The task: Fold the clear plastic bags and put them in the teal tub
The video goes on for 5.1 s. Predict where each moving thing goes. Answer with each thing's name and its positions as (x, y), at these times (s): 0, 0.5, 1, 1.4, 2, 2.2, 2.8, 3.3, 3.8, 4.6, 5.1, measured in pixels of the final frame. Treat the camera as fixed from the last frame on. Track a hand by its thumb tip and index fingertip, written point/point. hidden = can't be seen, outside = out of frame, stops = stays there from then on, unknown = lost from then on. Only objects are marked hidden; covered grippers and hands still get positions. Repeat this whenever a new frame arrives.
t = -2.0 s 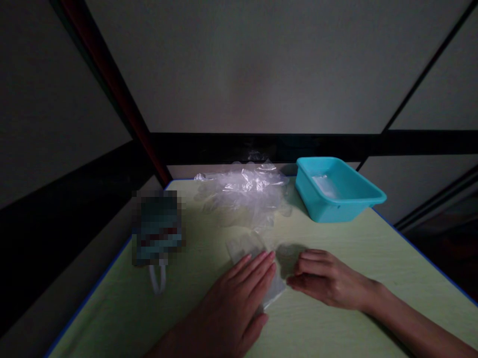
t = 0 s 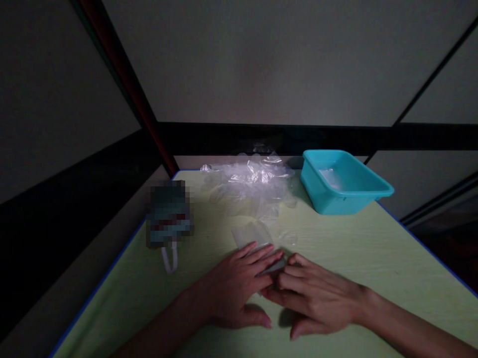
left hand: (275, 330)/(287, 276) (275, 335)/(288, 276) (273, 331)/(290, 276) (275, 332)/(289, 267) (247, 245)/(251, 214) (251, 268)/(256, 233) (259, 299)/(268, 283) (257, 303)/(265, 278) (248, 288)/(264, 274) (249, 261)/(247, 246) (247, 265)/(234, 232)
right hand: (288, 347)/(262, 297) (294, 311)/(280, 291) (302, 281)/(289, 276) (298, 282)/(287, 278) (300, 282)/(286, 277) (303, 274)/(289, 264) (295, 275)/(293, 277) (295, 282)/(288, 281) (291, 292)/(288, 282) (272, 251)/(282, 257) (271, 245)/(269, 233)

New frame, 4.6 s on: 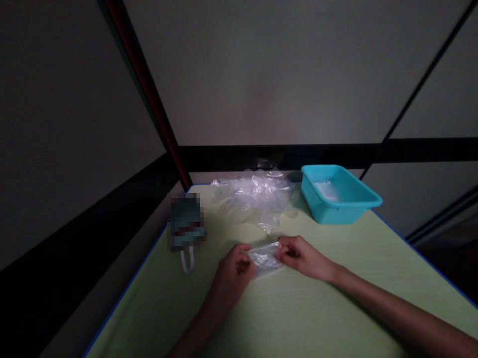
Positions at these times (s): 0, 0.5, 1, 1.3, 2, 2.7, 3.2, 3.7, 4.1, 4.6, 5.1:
folded clear plastic bag: (264, 260) (263, 257) (259, 257) (256, 258) (262, 262) (262, 261) (262, 261) (263, 258) (266, 257) (286, 227) (274, 245)
left hand: (254, 264)/(253, 252) (253, 268)/(241, 239) (255, 266)/(245, 241) (253, 266)/(246, 241) (266, 288)/(266, 252) (264, 292)/(264, 253) (262, 291)/(264, 253) (250, 281)/(251, 243) (259, 275)/(265, 256) (269, 235)/(270, 230) (264, 230)/(271, 224)
right hand: (275, 256)/(284, 261) (275, 252)/(272, 240) (265, 272)/(256, 244) (261, 281)/(254, 249) (270, 274)/(259, 246) (268, 276)/(259, 247) (266, 278)/(258, 247) (276, 268)/(269, 264) (278, 261)/(273, 265) (293, 228)/(295, 234) (293, 244)/(285, 238)

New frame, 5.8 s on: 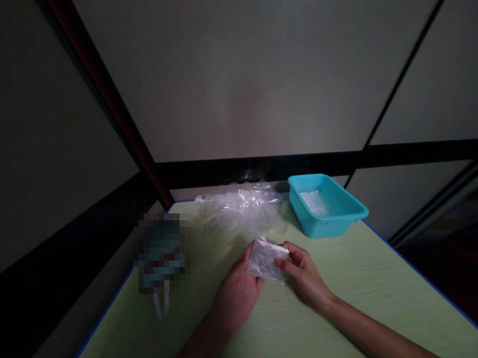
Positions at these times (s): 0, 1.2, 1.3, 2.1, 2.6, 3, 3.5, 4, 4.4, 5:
folded clear plastic bag: (268, 260) (335, 188) (332, 197) (293, 227) (293, 233) (293, 234) (294, 234) (311, 201) stops
teal plastic tub: (326, 205) (322, 208) (314, 225) (305, 257) (302, 255) (308, 258) (310, 262) (309, 254) (322, 215) (321, 206)
right hand: (275, 261)/(281, 264) (346, 183)/(349, 181) (344, 188)/(349, 187) (297, 216)/(291, 216) (309, 239)/(302, 231) (301, 247)/(278, 234) (301, 247)/(277, 239) (321, 218)/(308, 218) (363, 192)/(349, 192) (370, 197)/(357, 194)

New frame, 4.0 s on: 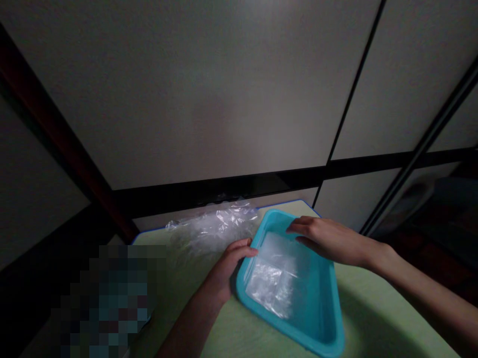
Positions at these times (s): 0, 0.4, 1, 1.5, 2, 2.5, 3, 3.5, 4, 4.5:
teal plastic tub: (291, 280) (300, 232) (298, 222) stops
thin clear plastic bag: hidden hidden hidden hidden (233, 270) (251, 299) (260, 329) (248, 313) (251, 311) (239, 288)
left hand: (258, 254)/(256, 249) (272, 220)/(275, 222) (282, 224)/(280, 220) (254, 301)/(249, 305) (246, 318)/(245, 326) (229, 317)/(227, 330) outside/(240, 315) (216, 318)/(222, 319) (212, 297)/(202, 291) (225, 309)/(218, 311)
right hand: (298, 238)/(287, 239) (331, 209)/(320, 208) (337, 210)/(327, 207) (256, 247)/(250, 243) (227, 277)/(225, 256) (249, 317)/(232, 301) (259, 306)/(248, 315) (274, 276)/(270, 254) (274, 267)/(275, 238) (264, 306)/(253, 291)

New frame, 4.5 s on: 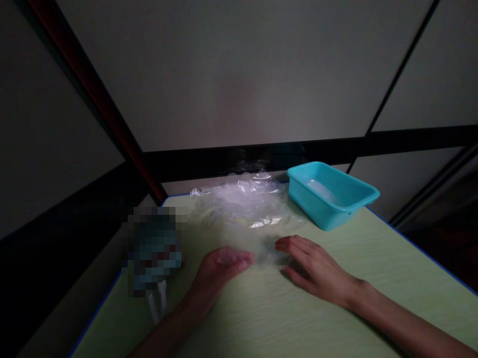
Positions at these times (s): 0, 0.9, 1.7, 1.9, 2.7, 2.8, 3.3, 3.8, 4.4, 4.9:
thin clear plastic bag: (261, 247) (263, 253) (265, 294) (278, 299) (289, 305) (289, 305) (291, 302) (292, 303) (289, 303) (287, 303)
right hand: (286, 267)/(275, 252) (301, 259)/(288, 264) (283, 329)/(281, 316) (285, 276)/(268, 271) (282, 273)/(271, 239) (284, 266)/(274, 235) (286, 255)/(277, 229) (288, 253)/(277, 232) (289, 251)/(278, 229) (290, 250)/(278, 227)

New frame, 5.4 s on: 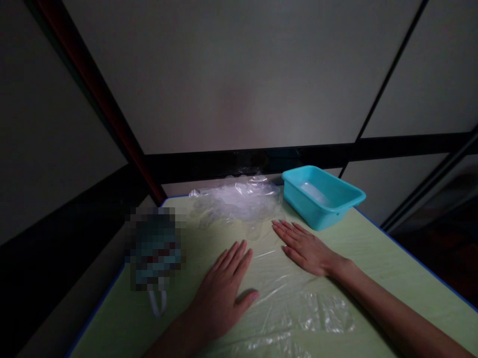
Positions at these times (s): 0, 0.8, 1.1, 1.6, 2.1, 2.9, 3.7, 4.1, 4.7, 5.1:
thin clear plastic bag: (279, 296) (274, 282) (274, 281) (285, 279) (273, 279) (269, 290) stops
left hand: (253, 291)/(255, 252) (247, 290)/(252, 250) (241, 296)/(241, 247) (297, 296)/(287, 247) (244, 302)/(251, 253) (251, 293)/(252, 249) (264, 290)/(267, 248) (279, 312)/(284, 271) (283, 336)/(281, 269) (259, 317)/(260, 257)
right hand: (284, 247)/(274, 227) (294, 264)/(283, 236) (294, 261)/(284, 235) (295, 261)/(284, 235) (295, 259)/(283, 233) (291, 280)/(279, 244) (289, 331)/(272, 258) (296, 354)/(271, 265) unknown

